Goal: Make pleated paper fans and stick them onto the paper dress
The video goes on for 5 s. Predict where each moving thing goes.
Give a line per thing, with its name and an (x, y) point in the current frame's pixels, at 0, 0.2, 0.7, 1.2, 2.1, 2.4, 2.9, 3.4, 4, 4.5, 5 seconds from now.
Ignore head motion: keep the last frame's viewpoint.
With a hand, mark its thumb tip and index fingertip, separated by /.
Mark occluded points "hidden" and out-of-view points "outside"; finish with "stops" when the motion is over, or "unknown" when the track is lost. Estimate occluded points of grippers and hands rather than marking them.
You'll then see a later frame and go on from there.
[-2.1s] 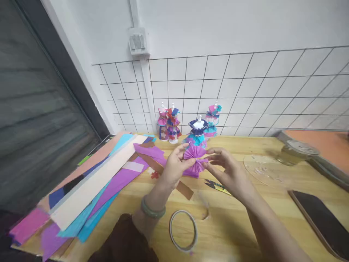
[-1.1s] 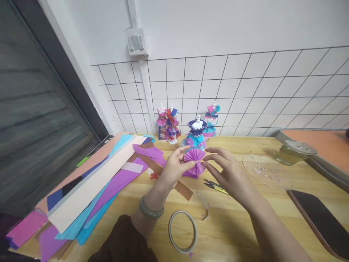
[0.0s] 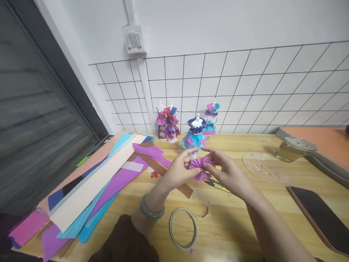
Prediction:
purple pleated paper fan: (201, 168) (199, 165) (200, 165) (201, 165) (212, 164) (212, 167) (200, 152) (196, 149) (201, 166) (177, 183) (172, 185)
navy and turquoise paper dress on mannequin stand: (195, 135) (195, 135) (195, 135) (195, 135) (195, 135) (198, 138) (198, 135) (199, 135) (199, 142) (173, 159) (166, 161)
left hand: (205, 170)/(200, 150) (201, 166)/(195, 147) (201, 166)/(196, 148) (201, 168)/(193, 145) (191, 154)/(187, 146) (194, 138)/(188, 130) (196, 132)/(194, 127) (197, 132)/(195, 129) (195, 138)/(195, 134) (171, 151)/(174, 145) (167, 158)/(168, 146)
right hand: (205, 163)/(200, 148) (205, 163)/(201, 149) (203, 167)/(199, 149) (205, 169)/(198, 151) (215, 164)/(209, 144) (215, 167)/(209, 146) (203, 152)/(205, 129) (197, 148)/(198, 127) (205, 168)/(204, 134) (181, 185)/(178, 147) (174, 187)/(174, 150)

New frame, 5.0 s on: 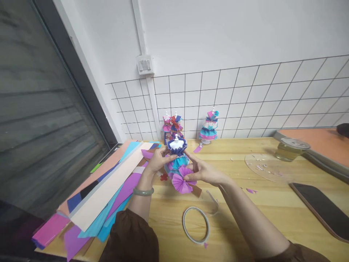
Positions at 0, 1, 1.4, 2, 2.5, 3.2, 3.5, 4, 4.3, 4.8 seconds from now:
purple pleated paper fan: (184, 180) (178, 180) (191, 177) (190, 170) (192, 169) (194, 164) (197, 161) (199, 156) (196, 160) (194, 162)
navy and turquoise paper dress on mannequin stand: (177, 159) (174, 159) (174, 161) (170, 158) (169, 158) (173, 157) (172, 156) (169, 156) (172, 157) (177, 160)
left hand: (177, 157)/(177, 148) (174, 156)/(175, 151) (174, 157)/(175, 149) (166, 150)/(168, 146) (167, 151)/(168, 146) (174, 150)/(175, 145) (171, 147)/(172, 144) (166, 144)/(167, 143) (171, 147)/(172, 146) (177, 150)/(179, 144)
right hand: (186, 179)/(183, 151) (179, 180)/(183, 151) (192, 176)/(193, 153) (190, 170)/(188, 146) (193, 168)/(188, 150) (194, 165)/(192, 144) (197, 160)/(197, 141) (199, 156)/(199, 141) (197, 158)/(196, 142) (195, 162)/(194, 143)

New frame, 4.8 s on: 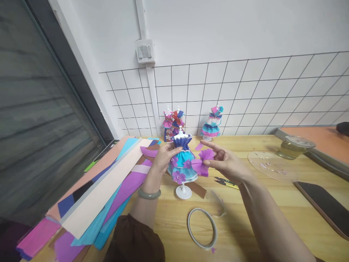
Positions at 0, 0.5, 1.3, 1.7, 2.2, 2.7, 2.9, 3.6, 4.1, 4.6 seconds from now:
purple pleated paper fan: (203, 162) (204, 159) (204, 160) (204, 159) (203, 159) (201, 157) (201, 156) (196, 157) (197, 153) (195, 152)
navy and turquoise paper dress on mannequin stand: (183, 159) (183, 153) (184, 153) (186, 158) (186, 162) (187, 164) (186, 164) (188, 165) stops
left hand: (183, 148)/(184, 142) (188, 150)/(187, 142) (188, 149)/(187, 142) (186, 148)/(186, 144) (187, 149)/(188, 145) (188, 150)/(190, 146) (188, 150)/(190, 146) (189, 151)/(190, 146) stops
right hand: (206, 162)/(201, 141) (206, 159)/(202, 140) (205, 161)/(202, 140) (207, 158)/(202, 139) (206, 158)/(203, 138) (204, 158)/(202, 139) (204, 156)/(202, 138) (199, 158)/(198, 142) (200, 154)/(202, 147) (198, 155)/(202, 148)

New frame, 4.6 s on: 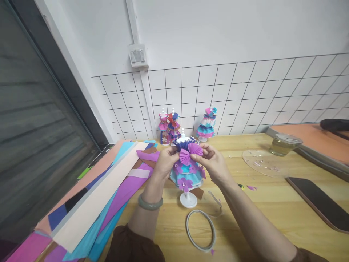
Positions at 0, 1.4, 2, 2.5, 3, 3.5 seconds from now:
purple pleated paper fan: (190, 154) (191, 152) (189, 154) (187, 168) (188, 165) (189, 158)
right hand: (193, 156)/(197, 149) (194, 154)/(198, 146) (192, 155)/(196, 147) (192, 170)/(190, 158) (193, 166)/(193, 160) (193, 159)/(196, 154)

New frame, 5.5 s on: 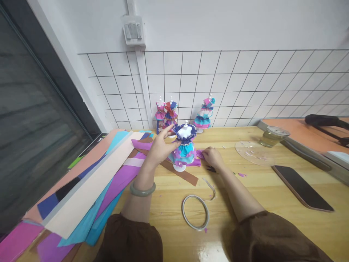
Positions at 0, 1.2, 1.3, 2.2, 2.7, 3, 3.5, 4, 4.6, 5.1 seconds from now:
roll of double-sided tape: (195, 213) (195, 213) (195, 212) (222, 216) (226, 201) (225, 193) (225, 191) (236, 187) (238, 187) (222, 190)
short strip of white tape: hidden hidden hidden hidden hidden hidden hidden (220, 172) (219, 184) (221, 184)
left hand: (182, 143)/(175, 125) (175, 140)/(170, 123) (181, 142)/(178, 129) (220, 187)/(214, 193) (231, 185)/(230, 171) (230, 176)/(225, 163) (234, 177)/(230, 178) (220, 179)/(215, 183) (218, 191)/(224, 182) (224, 194)/(229, 180)

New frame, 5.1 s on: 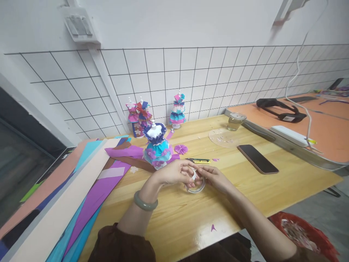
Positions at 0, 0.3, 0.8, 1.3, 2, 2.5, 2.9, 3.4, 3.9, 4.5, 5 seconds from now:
roll of double-sided tape: (195, 180) (204, 184) stops
yellow and black thread snips: (198, 160) (198, 160) (197, 161) (206, 170) (198, 172) (197, 173) (197, 171) (198, 171) (209, 167) (209, 167) hidden
short strip of white tape: (194, 175) (192, 177) (190, 179) (189, 177) (189, 177) (190, 178) (190, 178) (189, 180) (186, 180) (185, 179) (190, 172)
left hand: (196, 184)/(201, 169) (194, 182)/(197, 172) (197, 178)/(195, 174) (195, 173)/(193, 173) (191, 172)/(194, 169) (191, 176)/(196, 170) (192, 178)/(197, 170) (193, 178)/(195, 169) (187, 178)/(191, 165) (186, 169)/(190, 163) (191, 169)/(201, 160)
right hand: (198, 170)/(190, 172) (198, 171)/(193, 174) (202, 165)/(199, 165) (207, 173)/(201, 175) (199, 176)/(197, 182) (198, 175)/(197, 180) (199, 173)/(197, 171) (199, 173)/(196, 167) (209, 170)/(209, 167) (207, 169)/(206, 166) (199, 164)/(196, 165)

